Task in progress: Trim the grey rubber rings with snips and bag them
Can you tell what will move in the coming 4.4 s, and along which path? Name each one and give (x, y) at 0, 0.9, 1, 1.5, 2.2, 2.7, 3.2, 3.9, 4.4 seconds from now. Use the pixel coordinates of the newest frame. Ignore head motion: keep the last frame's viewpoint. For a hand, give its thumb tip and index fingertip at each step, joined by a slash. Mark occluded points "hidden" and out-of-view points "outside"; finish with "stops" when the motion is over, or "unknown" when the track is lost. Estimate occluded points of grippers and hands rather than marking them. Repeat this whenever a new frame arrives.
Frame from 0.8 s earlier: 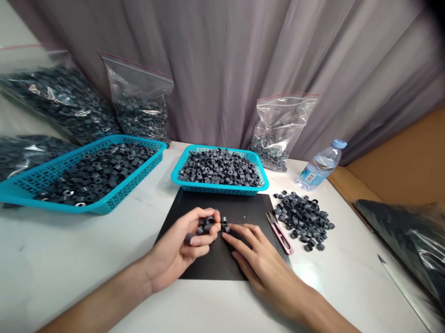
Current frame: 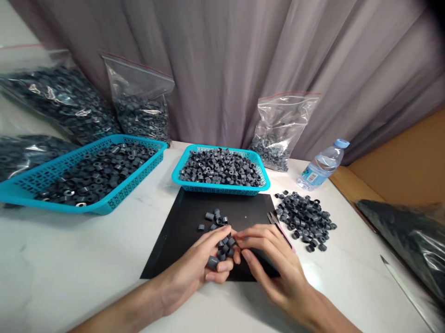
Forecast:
handful of grey rubber rings: (222, 252) (212, 239) (211, 237) (209, 237) (214, 240) (215, 237) (215, 240) (216, 239) (190, 223)
grey rubber ring: hidden hidden (229, 222) (232, 217) (232, 215) (236, 214) (230, 223) (231, 233) hidden
left hand: (235, 225)/(236, 246) (219, 216)/(230, 237) (218, 215)/(227, 236) (219, 217)/(226, 229) (224, 216)/(235, 224) (222, 212)/(236, 225) (222, 215)/(236, 231) (221, 217)/(238, 230) (206, 207)/(196, 218)
right hand: (250, 256)/(240, 250) (227, 223)/(229, 222) (227, 223)/(232, 224) (234, 221)/(236, 214) (235, 220)/(231, 211) (237, 219)/(234, 213) (233, 221)/(229, 216) (234, 212)/(226, 218) (234, 236)/(235, 234)

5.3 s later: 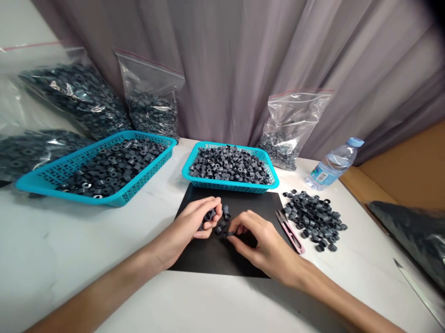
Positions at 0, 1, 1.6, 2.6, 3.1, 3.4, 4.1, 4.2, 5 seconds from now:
handful of grey rubber rings: (208, 218) (222, 235) (219, 237) (205, 216) (217, 232) (204, 216) (212, 229) stops
grey rubber ring: (230, 233) (242, 213) hidden hidden hidden hidden hidden hidden hidden
grey rubber ring: hidden hidden hidden hidden hidden hidden (236, 210) (226, 218) hidden
left hand: (223, 199)/(219, 216) (231, 211)/(240, 229) (228, 212)/(237, 225) (219, 196)/(215, 211) (227, 209)/(233, 224) (216, 197)/(214, 211) (219, 204)/(221, 221) (222, 207)/(228, 223) (221, 209)/(229, 222)
right hand: (234, 238)/(232, 237) (244, 221)/(237, 212) (228, 236)/(219, 226) (235, 219)/(233, 224) (232, 225)/(226, 224) (234, 219)/(233, 215) (238, 217)/(235, 213) (235, 222)/(230, 218) (235, 216)/(230, 212)

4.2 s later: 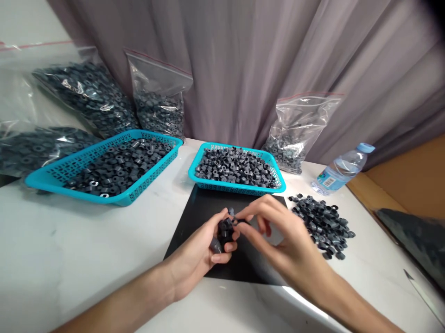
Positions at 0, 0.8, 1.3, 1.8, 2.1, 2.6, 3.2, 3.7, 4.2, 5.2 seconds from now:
handful of grey rubber rings: (223, 234) (221, 231) (200, 211) (217, 240) (223, 237) (191, 205) (210, 221) (220, 236) (223, 236) (229, 238)
grey rubber ring: hidden hidden (224, 215) (224, 215) (224, 215) (225, 215) (230, 218) (228, 224) (231, 225) hidden
left hand: (230, 210)/(236, 226) (230, 211)/(237, 224) (210, 195)/(210, 201) (227, 216)/(234, 223) (229, 219)/(235, 228) (205, 191)/(200, 201) (218, 204)/(219, 215) (229, 214)/(232, 223) (235, 214)/(235, 225) (237, 211)/(250, 229)
right hand: (245, 225)/(240, 221) (245, 219)/(239, 215) (227, 233)/(211, 230) (230, 235)/(221, 235) (241, 219)/(227, 216) (232, 221)/(224, 212) (239, 218)/(235, 220) (238, 222)/(233, 225) (241, 223)/(238, 228) (255, 216)/(251, 219)

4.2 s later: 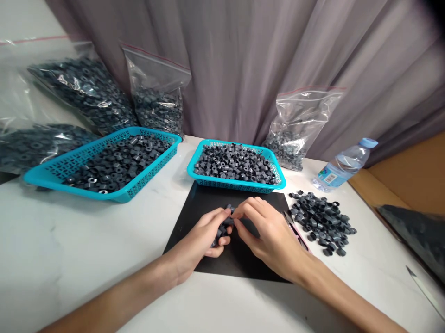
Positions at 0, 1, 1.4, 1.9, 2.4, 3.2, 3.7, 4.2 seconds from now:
handful of grey rubber rings: (221, 232) (226, 234) (226, 238) (227, 237) (227, 239) (238, 252) stops
left hand: (233, 210)/(233, 221) (235, 207)/(248, 225) (236, 211)/(249, 231) (239, 212)/(244, 228) (242, 217)/(241, 239) (257, 224)/(258, 245) (260, 226)/(259, 251) (261, 229)/(258, 251)
right hand: (239, 219)/(236, 224) (252, 212)/(248, 215) (245, 221)/(236, 221) (247, 234)/(248, 235) (252, 228)/(254, 230) (269, 237)/(264, 234) (268, 236)/(260, 236) (274, 229)/(272, 223)

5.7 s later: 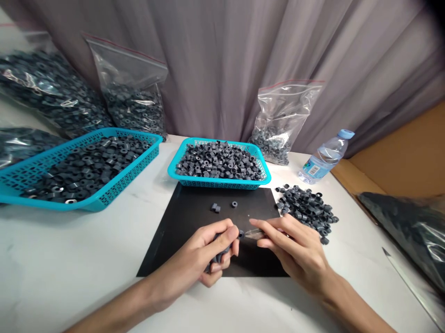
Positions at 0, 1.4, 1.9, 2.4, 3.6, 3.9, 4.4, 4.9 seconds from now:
handful of grey rubber rings: (217, 257) (221, 266) stops
grey rubber ring: (241, 234) (245, 246) (246, 248) (245, 246) (247, 249) (246, 244) (247, 247) (247, 249)
left hand: (242, 226)/(234, 253) (245, 234)/(237, 261) (246, 242)/(238, 261) (245, 239)/(238, 263) (245, 241)/(239, 263) (244, 235)/(237, 260) (245, 239)/(239, 263) (245, 239)/(240, 264)
right hand: (264, 239)/(254, 222) (265, 245)/(251, 225) (266, 246)/(253, 228) (268, 246)/(255, 227) (266, 247)/(257, 231) (268, 245)/(257, 226) stops

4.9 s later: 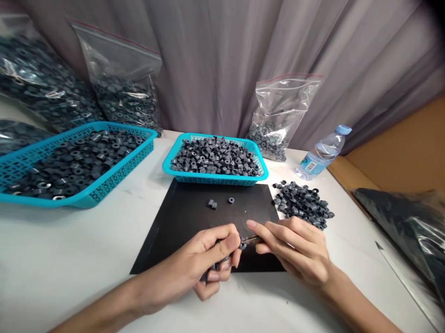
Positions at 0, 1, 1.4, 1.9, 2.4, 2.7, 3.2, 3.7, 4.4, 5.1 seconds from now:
pink thread snips: (259, 239) (261, 240) (260, 239) (260, 238) (259, 239) (259, 238) (268, 232) (270, 220) (265, 209) hidden
handful of grey rubber rings: (215, 266) (215, 266) (215, 266) (214, 264) (215, 266) (215, 266) (216, 264) (219, 261) (218, 259) (209, 245)
grey rubber ring: (243, 245) (242, 242) (242, 244) (241, 240) (242, 243) (242, 244) (243, 242) (243, 241) (240, 237) (233, 222)
left hand: (240, 236)/(235, 260) (239, 233)/(234, 259) (238, 229)/(233, 260) (240, 231)/(232, 256) (240, 231)/(233, 258) (242, 230)/(233, 259) (242, 234)/(235, 259) (245, 234)/(234, 258) (244, 230)/(233, 255) (236, 221)/(229, 239)
right hand: (263, 241)/(252, 223) (265, 242)/(253, 223) (262, 242)/(250, 223) (263, 241)/(252, 223) (263, 240)/(251, 223) (262, 240)/(252, 225) (254, 237)/(247, 228) (256, 221)/(251, 230) (262, 210)/(258, 203) (241, 208)/(231, 196)

